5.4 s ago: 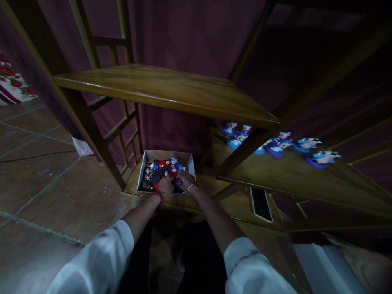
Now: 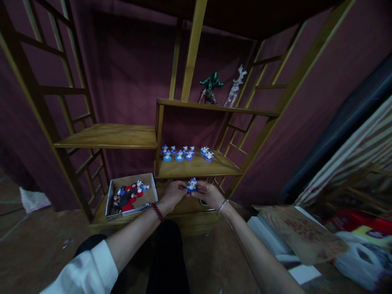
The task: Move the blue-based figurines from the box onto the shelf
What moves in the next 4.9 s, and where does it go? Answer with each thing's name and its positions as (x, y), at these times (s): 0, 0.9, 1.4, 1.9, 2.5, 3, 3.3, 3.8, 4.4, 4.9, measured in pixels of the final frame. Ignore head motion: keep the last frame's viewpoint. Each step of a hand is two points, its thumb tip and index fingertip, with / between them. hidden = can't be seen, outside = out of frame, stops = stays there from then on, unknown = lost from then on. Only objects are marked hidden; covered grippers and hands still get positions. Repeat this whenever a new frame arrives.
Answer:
small blue-based figurine: (192, 185) (204, 164) (203, 159) (201, 157) (200, 156) stops
left hand: (188, 191)/(189, 187) (197, 171)/(201, 168) (201, 169)/(199, 165) (202, 167)/(199, 163) (202, 167)/(198, 164) (202, 166)/(198, 164) (200, 167)/(197, 164) (199, 167)/(196, 164) stops
right hand: (191, 195)/(189, 186) (202, 169)/(204, 168) (202, 164)/(204, 161) unknown

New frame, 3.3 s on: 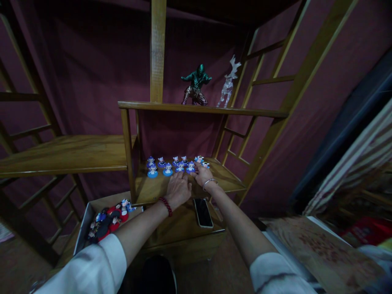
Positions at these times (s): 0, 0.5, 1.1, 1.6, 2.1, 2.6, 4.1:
left hand: (191, 184)/(188, 180) (190, 184)/(186, 180) (188, 184)/(186, 182) (187, 185)/(186, 180) (187, 185)/(186, 179) (186, 185)/(186, 179) (180, 191)/(183, 185)
right hand: (191, 173)/(192, 163) (192, 174)/(193, 163) (195, 176)/(192, 173) (187, 175)/(186, 173) (186, 175)/(184, 174) (186, 175)/(184, 173) (182, 180)/(179, 179)

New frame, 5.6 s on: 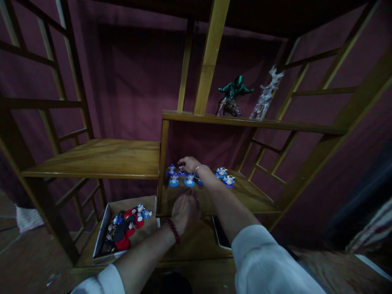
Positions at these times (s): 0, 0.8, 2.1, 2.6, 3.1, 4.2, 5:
left hand: (195, 200)/(197, 196) (194, 206)/(197, 197) (195, 202)/(197, 198) (196, 201)/(197, 198) (190, 206)/(193, 201) (183, 202)/(187, 201) unknown
right hand: (181, 171)/(177, 164) (182, 171)/(178, 168) (195, 160)/(193, 156) (201, 171)/(197, 168) (189, 183)/(184, 178) (174, 182)/(169, 177) (169, 167)/(169, 164)

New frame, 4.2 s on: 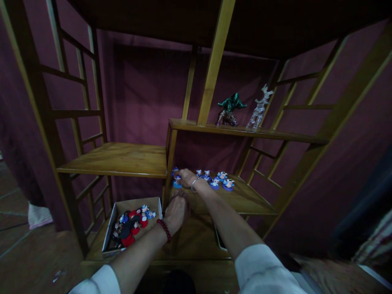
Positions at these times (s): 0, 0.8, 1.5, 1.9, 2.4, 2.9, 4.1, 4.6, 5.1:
right hand: (178, 183)/(174, 178) (174, 169)/(174, 167) (176, 172)/(173, 168) (177, 171)/(174, 169) (177, 171)/(173, 169) (177, 171)/(173, 169) (195, 181)/(192, 178) (189, 209)/(183, 207) (177, 230)/(169, 225)

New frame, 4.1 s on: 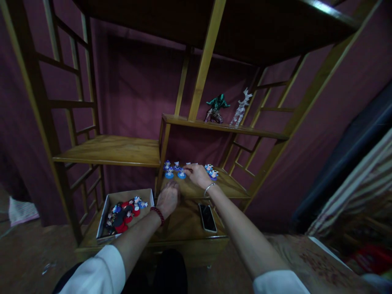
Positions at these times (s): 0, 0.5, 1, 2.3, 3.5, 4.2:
left hand: (176, 191)/(180, 188) (176, 200)/(180, 194) (165, 215)/(172, 203) (128, 236)/(136, 223) (127, 220)/(131, 219) (130, 222)/(134, 221)
right hand: (185, 171)/(182, 169) (179, 193)/(174, 193) (169, 210)/(162, 207) (140, 227)/(134, 223) (138, 211)/(135, 207) (136, 209)/(134, 207)

